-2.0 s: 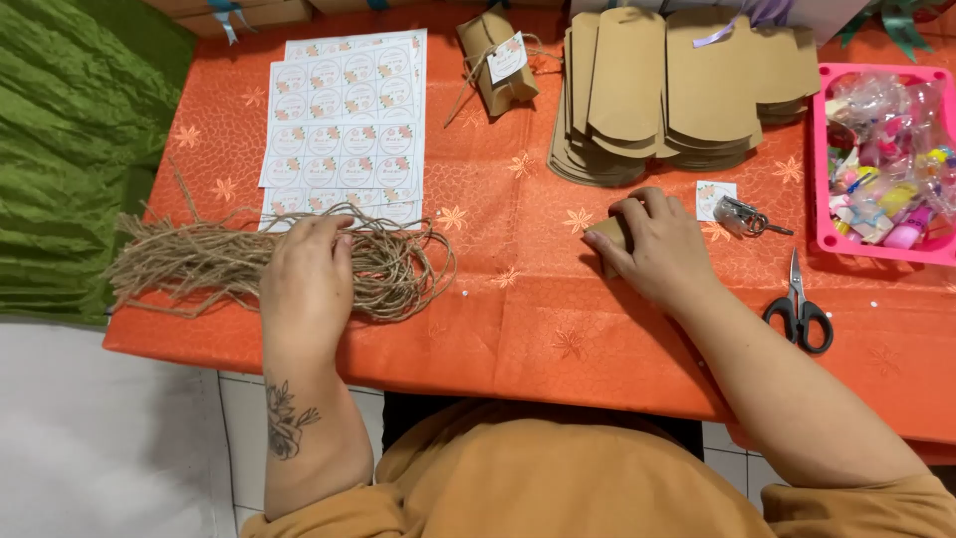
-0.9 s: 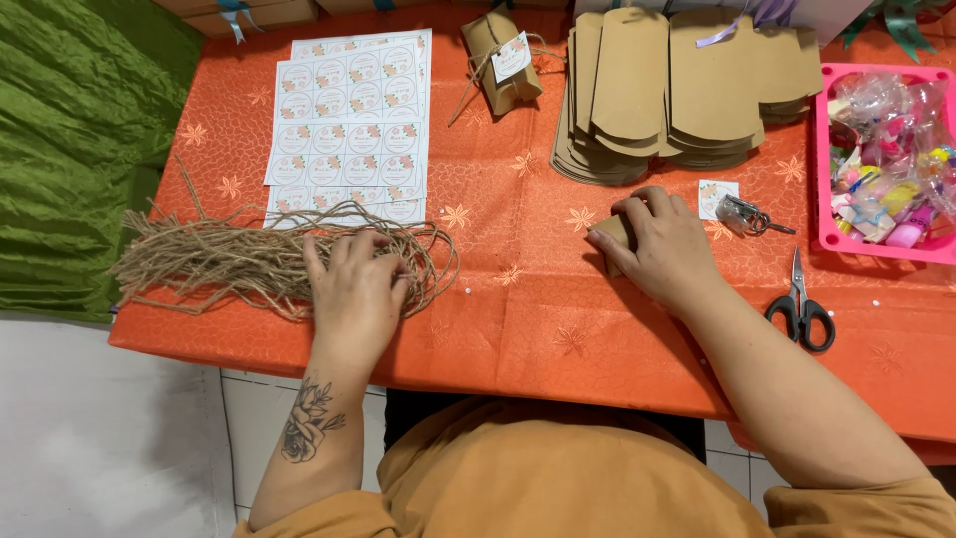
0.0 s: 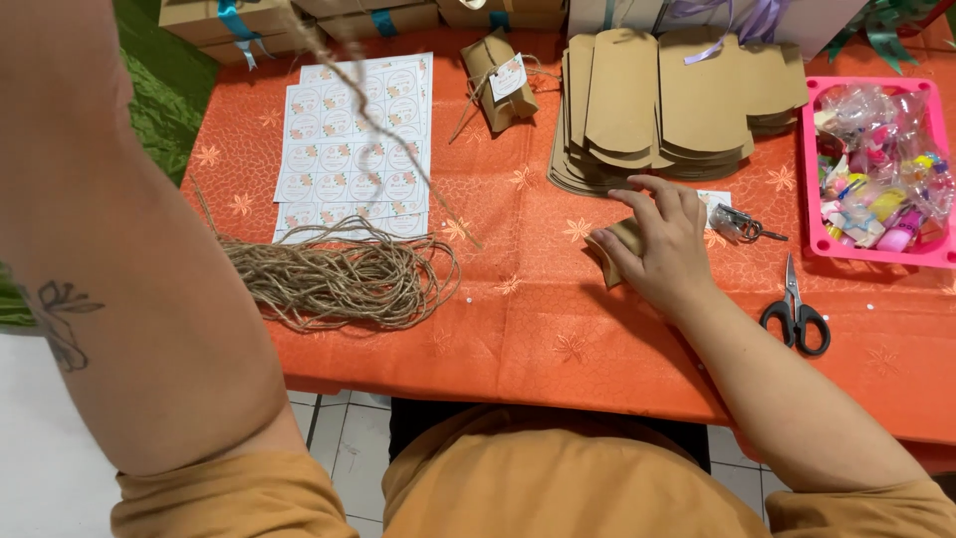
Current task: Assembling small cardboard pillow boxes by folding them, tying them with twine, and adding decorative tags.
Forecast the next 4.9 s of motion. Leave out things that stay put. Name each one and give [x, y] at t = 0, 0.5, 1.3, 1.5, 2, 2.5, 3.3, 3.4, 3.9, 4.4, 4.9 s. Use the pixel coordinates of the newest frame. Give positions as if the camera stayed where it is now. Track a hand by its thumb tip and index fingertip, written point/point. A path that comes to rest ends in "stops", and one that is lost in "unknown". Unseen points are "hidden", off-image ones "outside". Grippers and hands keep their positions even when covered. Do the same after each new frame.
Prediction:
small kraft pillow box: [615, 251] [626, 248] [626, 248] [626, 248] [618, 274] [603, 223] [584, 228] [585, 228] [590, 228] stops
single strand of jute twine: [458, 140] [722, 94] [650, 230] [625, 230] [601, 227] [559, 224] [539, 209] [535, 203] [547, 188] [545, 229] [625, 200]
right hand: [596, 231]/[613, 190] [646, 195]/[626, 198] [816, 214]/[821, 211] [674, 264]/[669, 248] [624, 309]/[616, 256] [603, 264]/[601, 196] [582, 259]/[578, 208] [580, 261]/[577, 207] [585, 263]/[581, 190] [797, 212]/[804, 217] [623, 122]/[655, 52]

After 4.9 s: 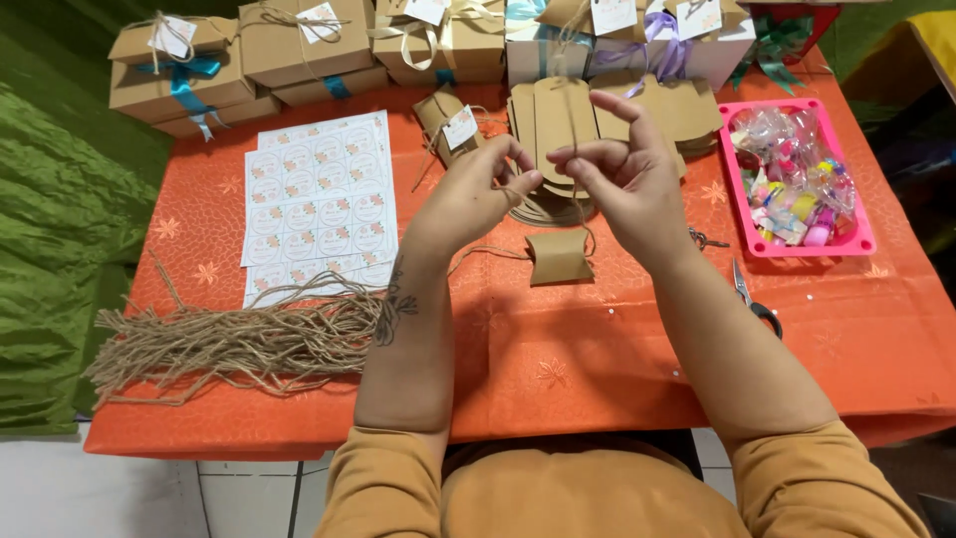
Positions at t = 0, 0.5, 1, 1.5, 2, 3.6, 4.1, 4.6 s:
small kraft pillow box: [560, 257] [560, 257] [560, 257] [550, 253] [541, 274] [531, 259] [542, 262] [539, 263]
single strand of jute twine: [586, 227] [576, 211] [519, 234] [586, 201] hidden hidden hidden [591, 215]
left hand: [539, 174]/[528, 179] [532, 121]/[554, 126] [555, 130]/[569, 129] [595, 113]/[610, 107] [715, 92]/[686, 109] unknown
right hand: [574, 161]/[592, 101] [558, 172]/[561, 160] [558, 180]/[573, 154] [563, 276]/[557, 245] [555, 278]/[554, 265] [547, 281]/[538, 231] [576, 282]/[570, 220] [566, 284]/[577, 262]

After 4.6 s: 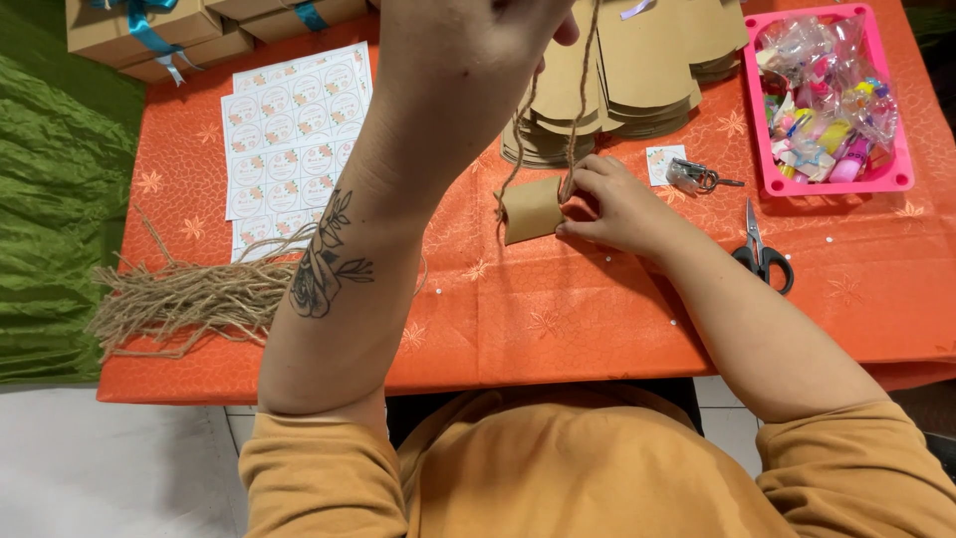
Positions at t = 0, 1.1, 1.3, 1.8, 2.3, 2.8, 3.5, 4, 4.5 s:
single strand of jute twine: [572, 157] [575, 161] [580, 156] [546, 160] [569, 212] [564, 245] [545, 212] stops
left hand: [505, 35]/[543, 33] outside outside/[592, 42] outside/[585, 13] [370, 158]/[384, 163] [374, 231]/[351, 181] [529, 195]/[542, 192] [526, 215]/[532, 210] [535, 223]/[534, 204]
right hand: [560, 233]/[572, 210] [551, 239]/[542, 187] [551, 237]/[551, 159] [519, 229]/[512, 196] [635, 165]/[636, 184] [702, 181]/[679, 148] [570, 215]/[570, 204] stops

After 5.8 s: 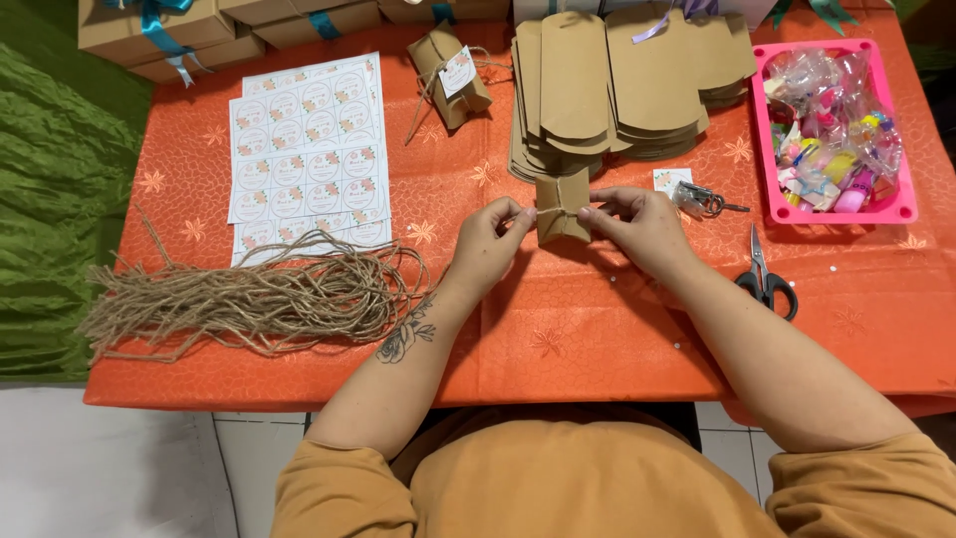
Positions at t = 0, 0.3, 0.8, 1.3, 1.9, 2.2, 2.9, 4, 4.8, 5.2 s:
left hand: [530, 212]/[528, 231] [527, 198]/[526, 215] [530, 205]/[522, 222] [522, 197]/[519, 218] [529, 201]/[538, 203] [534, 211]/[545, 210] [551, 250]/[561, 231] [556, 240]/[559, 226] [574, 269]/[543, 190] [533, 266]/[528, 178]
right hand: [581, 218]/[580, 200] [580, 211]/[578, 190] [580, 221]/[576, 179] [580, 223]/[580, 177] [603, 204]/[593, 180] [590, 208]/[582, 187] [592, 213]/[582, 203] [592, 226]/[588, 218] [601, 218]/[598, 204] [600, 208]/[597, 205]

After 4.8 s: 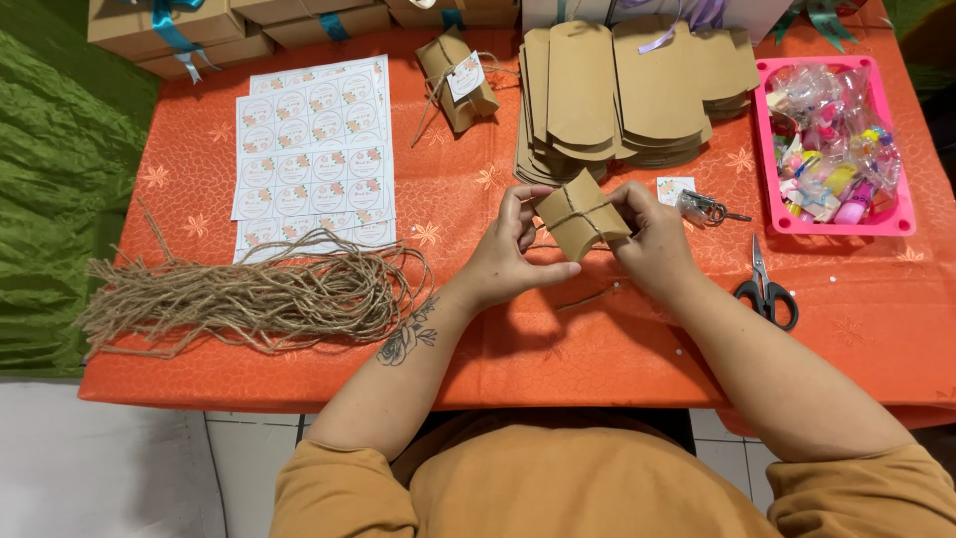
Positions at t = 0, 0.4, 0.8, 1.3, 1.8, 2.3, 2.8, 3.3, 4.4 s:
small kraft pillow box: [581, 215] [554, 211] [571, 248] [568, 253] [567, 253] [564, 251] [572, 250] stops
single strand of jute twine: [580, 214] [558, 211] [576, 247] [574, 246] [541, 243] [540, 241] [570, 238] [600, 247] [579, 252]
left hand: [580, 272]/[550, 194] [539, 269]/[536, 181] [547, 289]/[557, 218] [545, 290]/[557, 221] [495, 198]/[505, 179] [459, 161]/[452, 144] [583, 268]/[565, 224] stops
right hand: [606, 223]/[603, 209] [606, 212]/[603, 209] [626, 236]/[638, 242] [590, 230]/[574, 231] [570, 256]/[557, 229] [570, 253]/[558, 230] [583, 236]/[572, 222] [695, 156]/[688, 152] [670, 211]/[669, 174]

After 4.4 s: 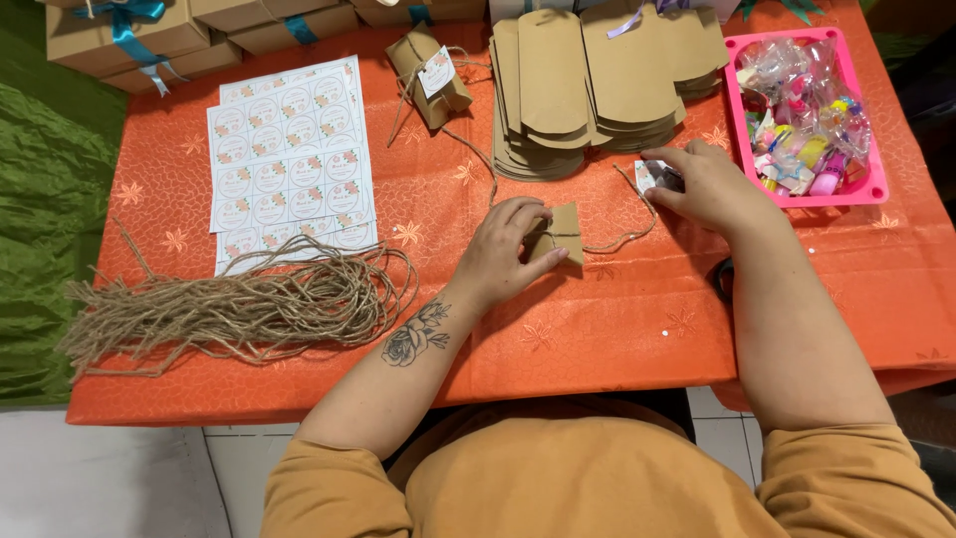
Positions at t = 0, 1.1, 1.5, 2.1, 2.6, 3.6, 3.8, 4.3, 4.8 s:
small white floral gift tag: [648, 176] [551, 211] [532, 195] [517, 195] [511, 202] [518, 206] [518, 206] [524, 205] [526, 205]
metal hole punch: [668, 178] [668, 178] [684, 181] [621, 179] [577, 208] [569, 219] stops
left hand: [567, 255]/[550, 218] [532, 211]/[531, 214] [510, 200]/[512, 199] [503, 198]/[503, 190] [512, 203]/[508, 194] [520, 206]/[520, 199] [516, 206]/[523, 197] [528, 209]/[526, 188] [524, 205]/[525, 198]
right hand: [650, 194]/[647, 156] [607, 183]/[608, 160] [674, 210]/[707, 192] [633, 189]/[608, 162] [578, 238]/[572, 199] [569, 248]/[561, 207] stops

